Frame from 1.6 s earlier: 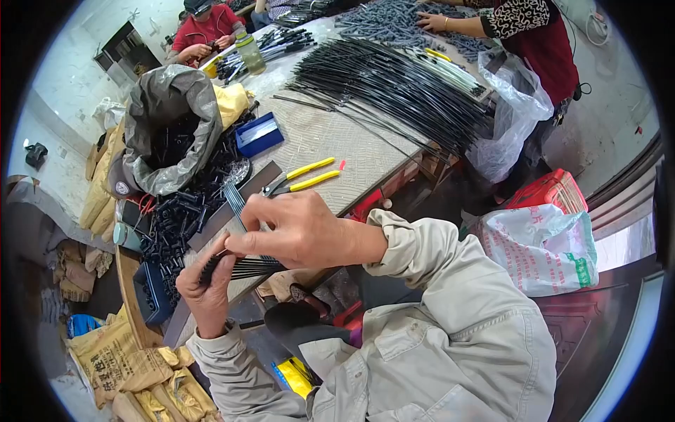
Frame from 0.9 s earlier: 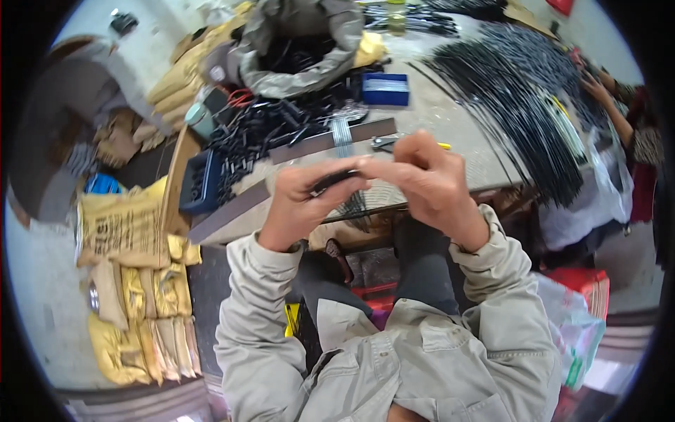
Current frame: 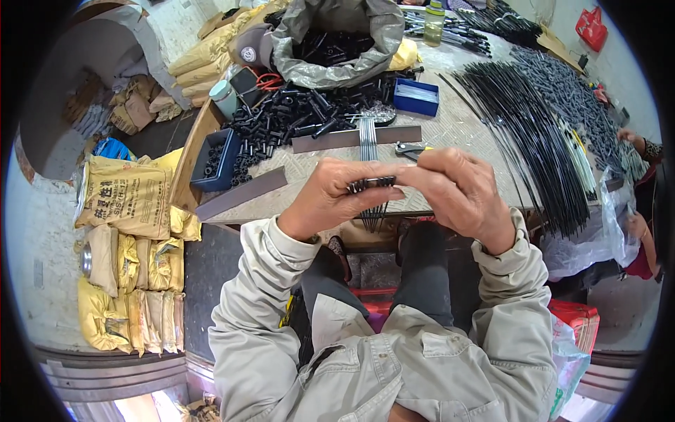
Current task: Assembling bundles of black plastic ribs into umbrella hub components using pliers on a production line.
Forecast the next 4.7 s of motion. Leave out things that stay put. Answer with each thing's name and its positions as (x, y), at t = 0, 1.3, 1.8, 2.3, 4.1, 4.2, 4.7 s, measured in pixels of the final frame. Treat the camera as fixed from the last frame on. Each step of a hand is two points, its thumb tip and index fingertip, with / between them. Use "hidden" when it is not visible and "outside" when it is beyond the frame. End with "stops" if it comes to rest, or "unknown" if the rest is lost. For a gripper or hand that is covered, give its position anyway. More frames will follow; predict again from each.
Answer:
bundle of black umbrella ribs: (371, 192) (369, 202) (380, 228) (425, 269) (375, 315) (371, 315) (362, 310)
left hand: (393, 195)/(403, 169) (393, 221)/(400, 181) (376, 229)/(394, 188) (363, 251)/(341, 233) (379, 245)/(389, 243) (376, 245)/(386, 242) (368, 246)/(378, 245)
right hand: (425, 182)/(399, 169) (415, 191)/(402, 172) (410, 266)/(403, 255) (574, 348)/(571, 328) (333, 245)/(326, 240) (321, 187)/(309, 178) (361, 87)/(365, 83)

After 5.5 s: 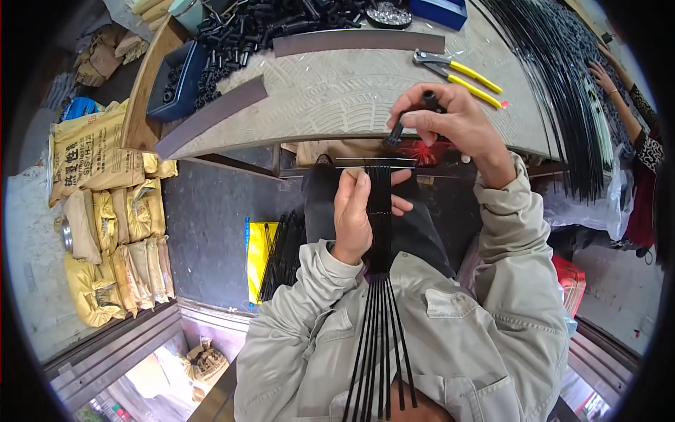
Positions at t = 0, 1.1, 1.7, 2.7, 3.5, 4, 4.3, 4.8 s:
bundle of black umbrella ribs: (380, 269) (393, 284) (389, 292) (386, 281) (389, 281) (386, 279) (383, 281) (377, 281)
short black plastic hub: (395, 133) (387, 182) (418, 186) (356, 184) (344, 188) (343, 191) (365, 187) (387, 184)
long black plastic runner sleeve: (429, 101) (410, 141) (445, 160) (409, 198) (395, 213) (392, 209) (431, 199) (382, 148)
left hand: (359, 172)/(374, 176) (393, 215)/(381, 190) (417, 213)/(412, 189) (364, 209)/(351, 186) (344, 209)/(340, 186) (336, 214)/(337, 193) (364, 208)/(362, 184) (380, 201)/(379, 187)
right hand: (406, 118)/(399, 110) (385, 164)/(382, 161) (428, 165)/(418, 164) (373, 207)/(372, 202) (362, 213)/(367, 189) (359, 216)/(358, 206) (432, 164)/(414, 162) (378, 163)/(356, 125)

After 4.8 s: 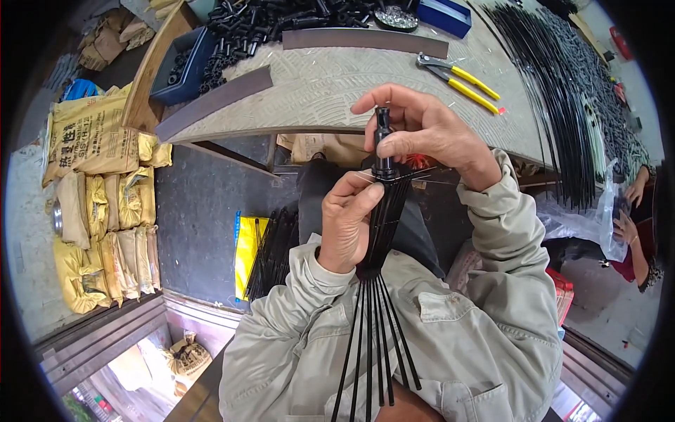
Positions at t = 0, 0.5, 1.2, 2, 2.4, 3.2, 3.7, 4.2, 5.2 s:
bundle of black umbrella ribs: (370, 269) (372, 270) (374, 271) (374, 271) (374, 273) (376, 273) (378, 279) (383, 270) (248, 198)
short black plastic hub: (385, 173) (373, 172) (343, 179) (316, 189) (313, 192) (311, 201) (311, 206) (325, 206) (283, 187)
long black plastic runner sleeve: (383, 135) (375, 135) (336, 145) (294, 160) (293, 161) (292, 169) (291, 175) (307, 171) (253, 162)
left hand: (377, 189)/(377, 176) (373, 187)/(371, 161) (341, 189)/(347, 165) (306, 199)/(310, 172) (301, 202)/(307, 177) (300, 212)/(312, 184) (301, 215)/(318, 186) (308, 209)/(327, 177) (275, 196)/(264, 175)
right hand: (379, 149)/(359, 113) (369, 145)/(365, 113) (356, 188)/(376, 154) (328, 203)/(330, 190) (326, 207)/(333, 191) (335, 212)/(333, 211) (331, 223)/(330, 212) (343, 219)/(333, 214) (303, 198)/(312, 193)

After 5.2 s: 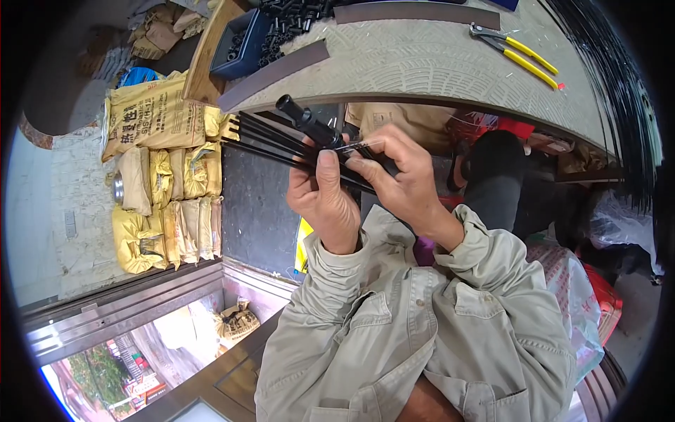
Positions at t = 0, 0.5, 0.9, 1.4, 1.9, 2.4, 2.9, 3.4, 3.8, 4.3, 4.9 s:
bundle of black umbrella ribs: (301, 154) (302, 163) (290, 182) (294, 182) (298, 187) (295, 195) (305, 206) (332, 193) (378, 145) (382, 164) (389, 177)
short black plastic hub: (335, 146) (334, 152) (328, 167) (332, 172) (335, 173) (333, 182) (347, 193) hidden hidden hidden hidden
long black plastic runner sleeve: (306, 120) (303, 129) (293, 149) (298, 158) (299, 160) (300, 176) (315, 191) (351, 175) (399, 140) (404, 170) (407, 172)
yellow-handled pliers: (510, 50) (510, 50) (510, 50) (510, 50) (510, 50) (510, 50) (510, 50) (510, 50) (513, 46) (484, 151) (471, 174)
left hand: (326, 153)/(317, 134) (335, 158)/(320, 135) (317, 171)/(314, 154) (314, 178)/(323, 155) (310, 181)/(325, 158) (321, 195)/(337, 169) (336, 214)/(351, 177) (393, 170)/(381, 158) (430, 161)/(421, 152) (423, 181)/(407, 168) (420, 181)/(402, 158)
right hand: (356, 158)/(366, 153) (347, 169)/(358, 156) (343, 184)/(353, 176) (345, 185)/(353, 177) (351, 185)/(356, 174) (350, 199)/(361, 180) (358, 200)/(366, 172) (406, 168)/(400, 150) (517, 55)/(531, 53) (503, 125)/(481, 107) (495, 158)/(479, 137)

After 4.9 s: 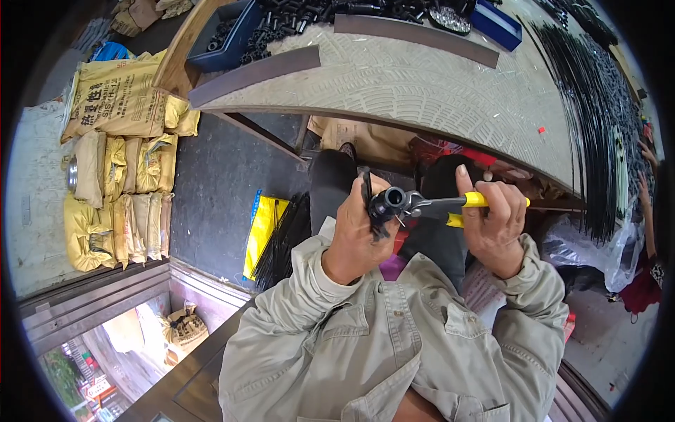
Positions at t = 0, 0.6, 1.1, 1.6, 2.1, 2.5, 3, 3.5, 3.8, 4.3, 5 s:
bundle of black umbrella ribs: (371, 206) (347, 285) (354, 276) (361, 264) (341, 232) (299, 237) (297, 219) (325, 225) (306, 230) (287, 214) (293, 239)
long black plastic runner sleeve: (390, 202) (375, 262) (381, 250) (386, 237) (368, 214) (316, 220) (306, 198) (350, 212) (328, 221) (313, 204) (324, 223)
yellow-handled pliers: (451, 208) (441, 261) (442, 245) (441, 227) (408, 215) (412, 156) (410, 178) (384, 166) (387, 152) (427, 183) (415, 241)
left hand: (401, 211)/(388, 188) (406, 285)/(416, 236) (407, 276)/(420, 221) (411, 260)/(419, 209) (399, 247)/(383, 172) (372, 217)/(350, 157) (373, 205)/(315, 140) (376, 212)/(371, 153) (369, 215)/(353, 155) (367, 202)/(338, 140) (375, 252)/(377, 198)
right hand: (474, 194)/(466, 175) (473, 288)/(456, 240) (473, 259)/(466, 216) (468, 240)/(457, 209) (412, 225)/(412, 216) (381, 231)/(376, 179) (359, 218)/(366, 203) (395, 211)/(401, 200) (377, 209)/(381, 206) (426, 170)/(420, 148) (435, 273)/(406, 231)

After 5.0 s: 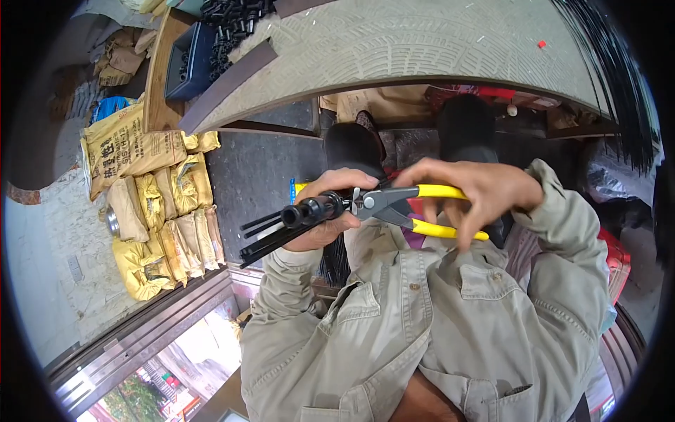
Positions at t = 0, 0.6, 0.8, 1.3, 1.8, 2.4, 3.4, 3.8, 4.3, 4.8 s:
bundle of black umbrella ribs: (280, 234) (290, 206) (274, 201) (289, 156) (271, 147) (269, 171) (298, 163) (293, 171) (303, 189) (314, 225)
long black plastic runner sleeve: (307, 212) (314, 185) (292, 176) (325, 124) (299, 120) (288, 137) (315, 137) (310, 143) (339, 144) (342, 181)
yellow-handled pliers: (413, 208) (404, 170) (389, 161) (416, 167) (392, 155) (382, 159) outside outside (415, 50) (395, 165)
left hand: (361, 231)/(362, 171) (362, 208)/(357, 157) (345, 194)/(341, 153) (299, 157)/(360, 134) (284, 149)/(341, 128) (281, 170)/(329, 136) (309, 151)/(341, 123) (306, 158)/(337, 128) (323, 173)/(364, 141) (329, 215)/(366, 172)
right hand: (445, 239)/(408, 197) (448, 182)/(423, 155) (438, 166)/(411, 144) (447, 193)/(441, 210) (403, 182)/(400, 166) (398, 177)/(374, 139) outside outside (381, 129)/(386, 128) (389, 171)/(384, 168)

